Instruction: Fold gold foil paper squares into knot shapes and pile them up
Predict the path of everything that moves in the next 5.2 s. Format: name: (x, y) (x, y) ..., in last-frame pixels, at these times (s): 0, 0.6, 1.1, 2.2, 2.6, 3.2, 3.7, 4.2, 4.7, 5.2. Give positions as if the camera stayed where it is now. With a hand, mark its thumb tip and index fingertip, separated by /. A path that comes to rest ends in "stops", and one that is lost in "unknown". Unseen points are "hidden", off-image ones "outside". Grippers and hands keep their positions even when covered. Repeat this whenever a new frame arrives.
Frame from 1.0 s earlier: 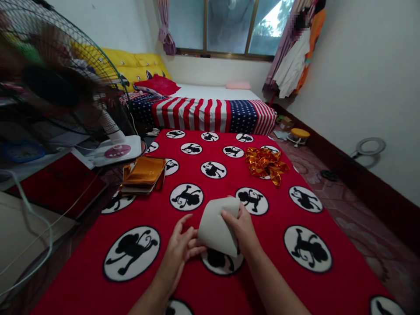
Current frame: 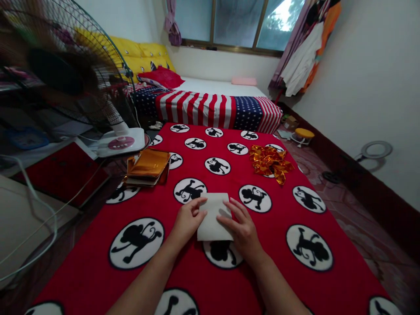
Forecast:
left hand: (208, 210)/(208, 200) (204, 232)/(212, 229) (204, 214)/(205, 215) (202, 205)/(200, 210) (202, 204)/(199, 211) (202, 205)/(199, 210) (202, 204)/(199, 210) (202, 204)/(199, 210) (203, 205)/(200, 210) (204, 204)/(205, 204)
right hand: (230, 224)/(217, 218) (224, 232)/(216, 226) (223, 213)/(224, 214) (230, 207)/(230, 212) stops

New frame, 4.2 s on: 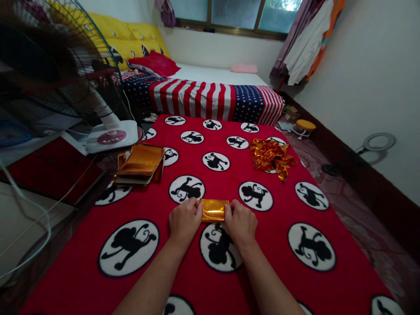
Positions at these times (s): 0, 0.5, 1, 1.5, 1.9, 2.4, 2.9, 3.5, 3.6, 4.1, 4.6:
left hand: (200, 204)/(197, 209) (200, 204)/(197, 210) (202, 204)/(204, 203) (208, 211)/(206, 205) (211, 214)/(207, 206) (210, 217)/(207, 206) (210, 218)/(207, 206) (200, 208)/(205, 207) stops
right hand: (229, 205)/(231, 210) (229, 205)/(231, 210) (229, 204)/(231, 208) (229, 204)/(231, 209) (230, 204)/(231, 209) (230, 204)/(231, 209) (227, 203)/(231, 211) (181, 247)/(195, 212) (179, 249)/(196, 212) (183, 241)/(205, 207) (177, 244)/(201, 206)

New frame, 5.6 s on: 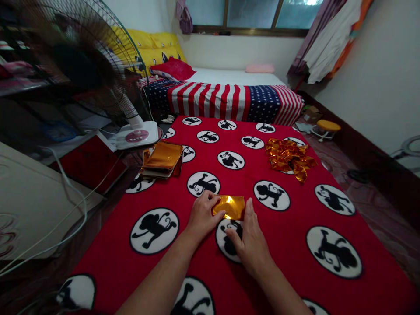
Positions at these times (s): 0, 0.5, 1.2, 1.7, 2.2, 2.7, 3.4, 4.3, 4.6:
gold foil paper square with white back: (228, 207) (228, 207) (228, 207) (229, 207) (230, 210) (228, 201) (225, 208) (222, 212) (222, 213)
left hand: (223, 211)/(223, 200) (222, 209)/(223, 201) (223, 212)/(222, 201) (223, 213)/(223, 201) (223, 212)/(220, 190) (220, 193)/(222, 192) (219, 195)/(220, 198) stops
right hand: (225, 227)/(249, 200) (205, 244)/(227, 204) (221, 233)/(238, 203) (232, 197)/(235, 193) (233, 204)/(240, 209) (235, 201)/(235, 204) stops

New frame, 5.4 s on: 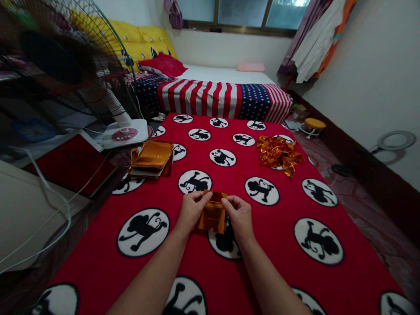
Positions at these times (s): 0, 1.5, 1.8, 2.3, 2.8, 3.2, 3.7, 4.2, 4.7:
left hand: (212, 194)/(214, 196) (213, 198)/(211, 198) (214, 200)/(213, 200) (207, 193)/(206, 192) (206, 193)/(206, 192) (206, 193)/(206, 194) (206, 195)/(205, 197) (208, 205)/(211, 202) (204, 205)/(208, 196)
right hand: (222, 199)/(222, 202) (225, 197)/(224, 201) (221, 201)/(223, 205) (228, 198)/(228, 201) (229, 197)/(229, 200) (231, 198)/(228, 201) (228, 198)/(227, 199) (229, 199)/(228, 200) (179, 228)/(201, 192)

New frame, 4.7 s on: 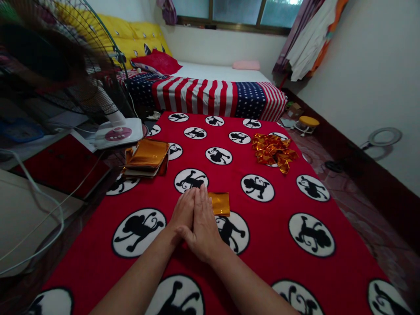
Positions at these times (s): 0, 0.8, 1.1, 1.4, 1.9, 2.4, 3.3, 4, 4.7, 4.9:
gold foil paper square with white back: (215, 204) (214, 203) (212, 203) (215, 203) (212, 203) (214, 204) (210, 204) (219, 196) (215, 181) (215, 181)
left hand: (200, 204)/(204, 195) (200, 211)/(207, 200) (200, 211)/(207, 200) (219, 216)/(223, 201) (208, 222)/(209, 198) (201, 218)/(209, 200) (209, 218)/(204, 193) (204, 189)/(210, 187) (209, 194)/(211, 193) (207, 188)/(209, 189)
right hand: (175, 227)/(197, 191) (198, 238)/(213, 200) (198, 233)/(213, 200) (212, 227)/(220, 200) (211, 225)/(222, 199) (177, 225)/(196, 192) (213, 219)/(220, 195) (232, 193)/(226, 189) (226, 194)/(220, 193) (227, 189)/(222, 192)

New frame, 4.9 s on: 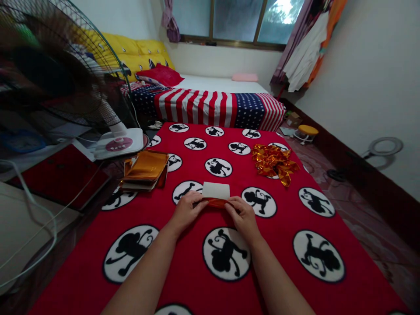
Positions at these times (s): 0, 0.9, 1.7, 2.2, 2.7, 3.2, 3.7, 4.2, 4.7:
gold foil paper square with white back: (215, 195) (215, 197) (214, 198) (215, 199) (215, 198) (215, 199) (214, 199) (214, 199) (214, 204)
left hand: (207, 202)/(209, 203) (201, 203)/(202, 203) (203, 202)/(201, 205) (201, 199)/(199, 205) (200, 199)/(198, 206) (201, 198)/(199, 205) (200, 198)/(198, 206) (201, 198)/(200, 204) (204, 217)/(207, 217)
right hand: (227, 204)/(223, 206) (224, 203)/(228, 208) (227, 201)/(228, 206) (226, 204)/(227, 208) (227, 204)/(228, 209) (227, 205)/(228, 210) (226, 204)/(228, 210) (225, 205)/(228, 213) (230, 218)/(222, 218)

